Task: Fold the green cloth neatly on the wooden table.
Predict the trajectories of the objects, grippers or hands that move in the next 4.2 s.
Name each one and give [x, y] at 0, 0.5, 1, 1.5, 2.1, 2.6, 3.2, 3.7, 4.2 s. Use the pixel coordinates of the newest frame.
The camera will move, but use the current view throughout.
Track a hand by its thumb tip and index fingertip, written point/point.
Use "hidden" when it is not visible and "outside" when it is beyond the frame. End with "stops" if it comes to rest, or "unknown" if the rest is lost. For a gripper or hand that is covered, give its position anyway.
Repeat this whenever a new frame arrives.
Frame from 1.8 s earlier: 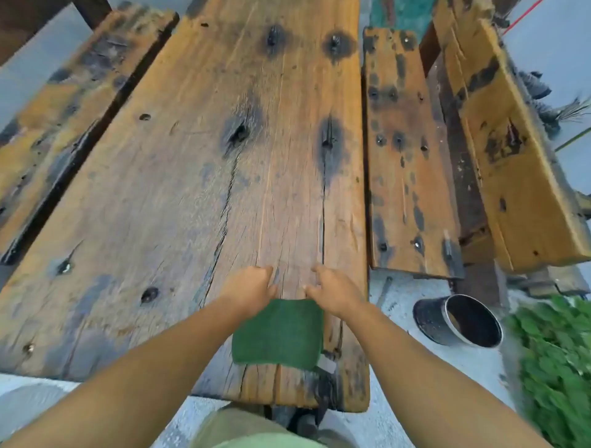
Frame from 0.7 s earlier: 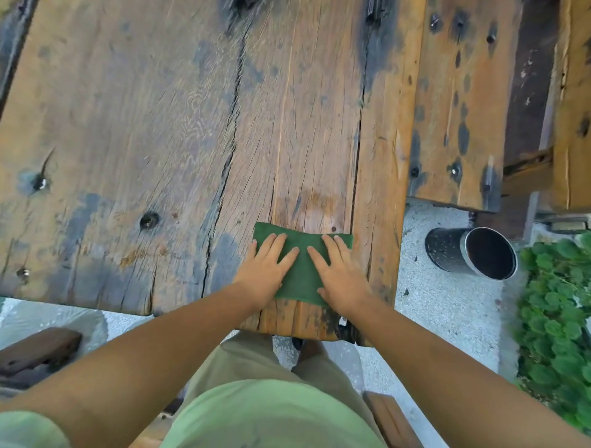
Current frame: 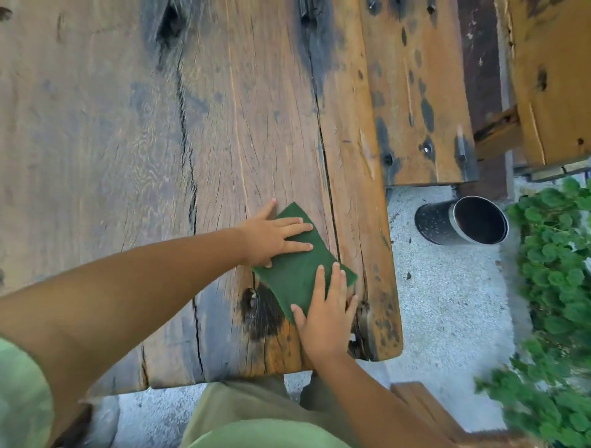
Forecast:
green cloth: [303, 261] [310, 247] [308, 251] [307, 251] [302, 227] [309, 247] [306, 256] [308, 255] [307, 267]
left hand: [269, 262]/[311, 241] [282, 233]/[335, 232] [283, 224]/[279, 201] [267, 216]/[270, 211] [267, 193]/[279, 191] [271, 260]/[282, 253] [280, 296]/[289, 284] [293, 240]/[293, 230] [288, 274]/[277, 273]
right hand: [294, 304]/[323, 269] [281, 280]/[325, 261] [335, 227]/[337, 226] [333, 199]/[329, 196] [329, 181]/[328, 179] [337, 243]/[334, 240] [336, 262]/[333, 263] [334, 253]/[345, 254] [321, 235]/[326, 232]

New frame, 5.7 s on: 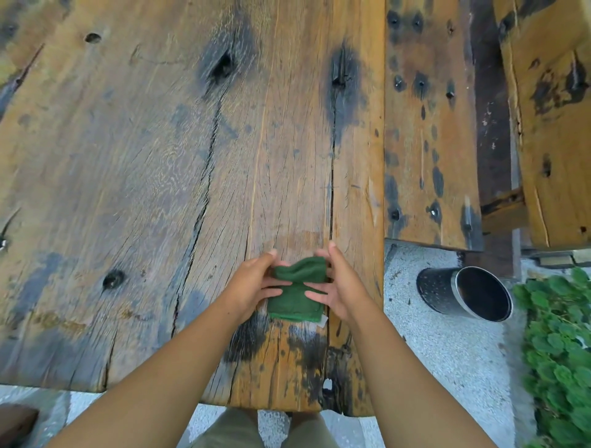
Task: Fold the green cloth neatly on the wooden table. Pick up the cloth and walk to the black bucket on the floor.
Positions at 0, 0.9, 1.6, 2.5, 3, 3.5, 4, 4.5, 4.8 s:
green cloth: [298, 290] [295, 309] [305, 274] [369, 249] outside outside outside [490, 333] [482, 332]
left hand: [276, 255]/[290, 268] [280, 307]/[279, 283] [288, 275]/[283, 260] [343, 234]/[346, 218] outside outside outside [498, 339]/[492, 329] [488, 337]/[491, 333]
right hand: [327, 244]/[307, 256] [304, 308]/[314, 293] [314, 273]/[325, 271] [398, 244]/[397, 230] outside outside outside [497, 334]/[501, 330] [494, 338]/[488, 329]

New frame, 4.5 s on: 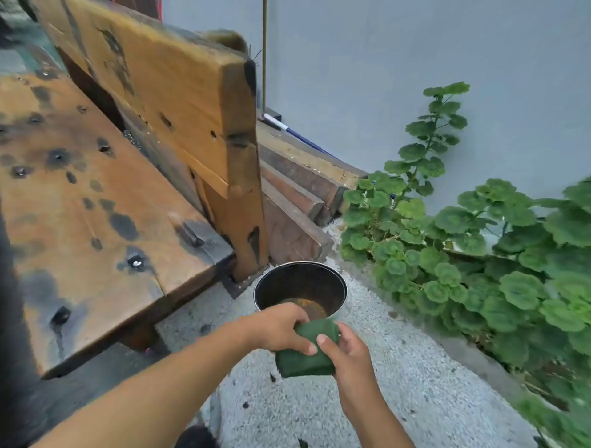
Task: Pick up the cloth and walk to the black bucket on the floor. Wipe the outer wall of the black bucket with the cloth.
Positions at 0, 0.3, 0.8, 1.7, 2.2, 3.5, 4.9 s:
green cloth: [307, 349] [316, 350] [324, 349] [341, 358] [333, 338] [351, 372] [353, 380]
black bucket with silver rim: [300, 297] [300, 297] [300, 297] [296, 318] [303, 364] [300, 361] [299, 374]
left hand: [317, 350]/[304, 341] [325, 350]/[320, 342] [325, 347]/[318, 332] [302, 316]/[302, 318] [310, 314]/[295, 325] [292, 327]/[276, 340] [299, 313]/[292, 326]
right hand: [318, 340]/[317, 328] [333, 342]/[327, 333] [326, 340]/[313, 338] [344, 352]/[337, 345] [328, 329]/[334, 323] [348, 360]/[358, 370] [351, 364]/[362, 376]

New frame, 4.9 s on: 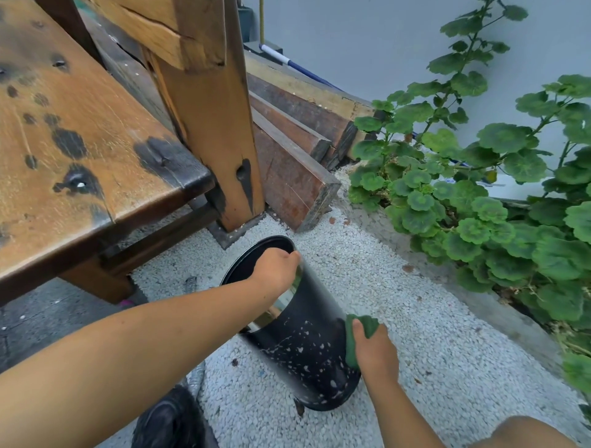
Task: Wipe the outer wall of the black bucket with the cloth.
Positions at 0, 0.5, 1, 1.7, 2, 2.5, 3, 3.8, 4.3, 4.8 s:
green cloth: [360, 337] [333, 272] [342, 286] [377, 327] [381, 330] [389, 296] [334, 249] [397, 303] [379, 335] [377, 291]
black bucket with silver rim: [295, 328] [305, 311] [305, 307] [309, 306] [312, 310] [316, 300] [314, 301] [321, 298] [317, 300] [300, 318]
left hand: [294, 254]/[284, 266] [298, 232]/[296, 243] [312, 245]/[301, 251] [306, 240]/[295, 242] [302, 236]/[299, 251] [306, 232]/[293, 245] [314, 227]/[309, 248] [318, 228]/[302, 250] [309, 250]/[287, 271] [284, 234]/[274, 261]
right hand: [359, 319]/[371, 333] [329, 251]/[337, 262] [341, 266]/[354, 281] [382, 308]/[387, 327] [380, 307]/[379, 322] [389, 274]/[388, 288] [332, 230]/[343, 245] [398, 286]/[403, 302] [382, 318]/[379, 324] [378, 272]/[382, 284]

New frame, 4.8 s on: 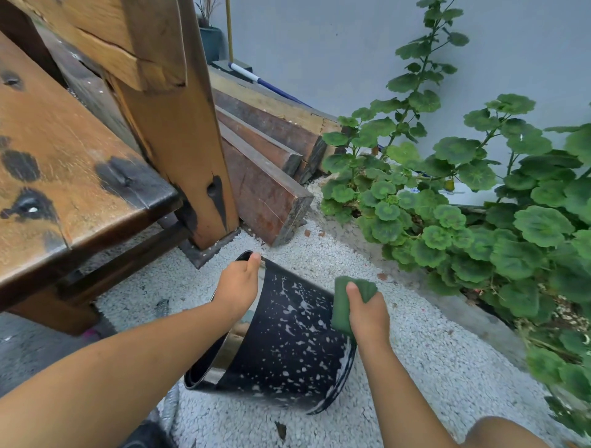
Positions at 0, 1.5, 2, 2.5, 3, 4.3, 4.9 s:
green cloth: [352, 302] [339, 376] [354, 348] [278, 285] [333, 321] [333, 300] [280, 296]
black bucket with silver rim: [275, 335] [270, 338] [275, 350] [278, 347] [267, 349] [278, 350] [272, 336]
left hand: [256, 251]/[246, 279] [250, 297]/[229, 304] [262, 283]/[247, 293] [261, 273]/[269, 292] [247, 285]/[231, 298] [258, 281]/[248, 300] [250, 269]/[249, 288]
right hand: [351, 282]/[356, 294] [340, 352]/[337, 362] [351, 325]/[350, 338] [273, 267]/[290, 276] [330, 305]/[348, 309] [335, 288]/[346, 285] [274, 292]/[293, 282]

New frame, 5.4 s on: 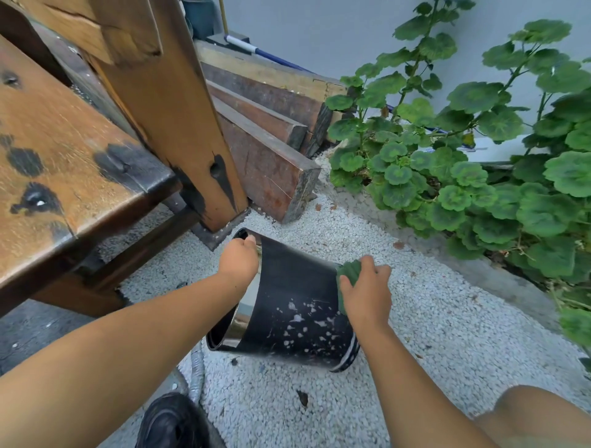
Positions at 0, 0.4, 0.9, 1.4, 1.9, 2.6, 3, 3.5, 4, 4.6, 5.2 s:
green cloth: [348, 283] [279, 266] [350, 295] [298, 282] [344, 307] [281, 254] [340, 282] [277, 251] [287, 273] [353, 293] [335, 263]
black bucket with silver rim: [284, 303] [294, 292] [293, 289] [293, 285] [287, 287] [283, 290] [283, 292] [281, 297] [278, 294] [283, 296] [279, 290]
right hand: [344, 274]/[357, 268] [269, 258]/[287, 248] [344, 285]/[360, 281] [286, 274]/[307, 263] [336, 300]/[356, 293] [286, 232]/[292, 246] [345, 262]/[353, 269] [285, 224]/[285, 231] [297, 250]/[306, 251] [365, 278]/[355, 276] [340, 265]/[338, 250]

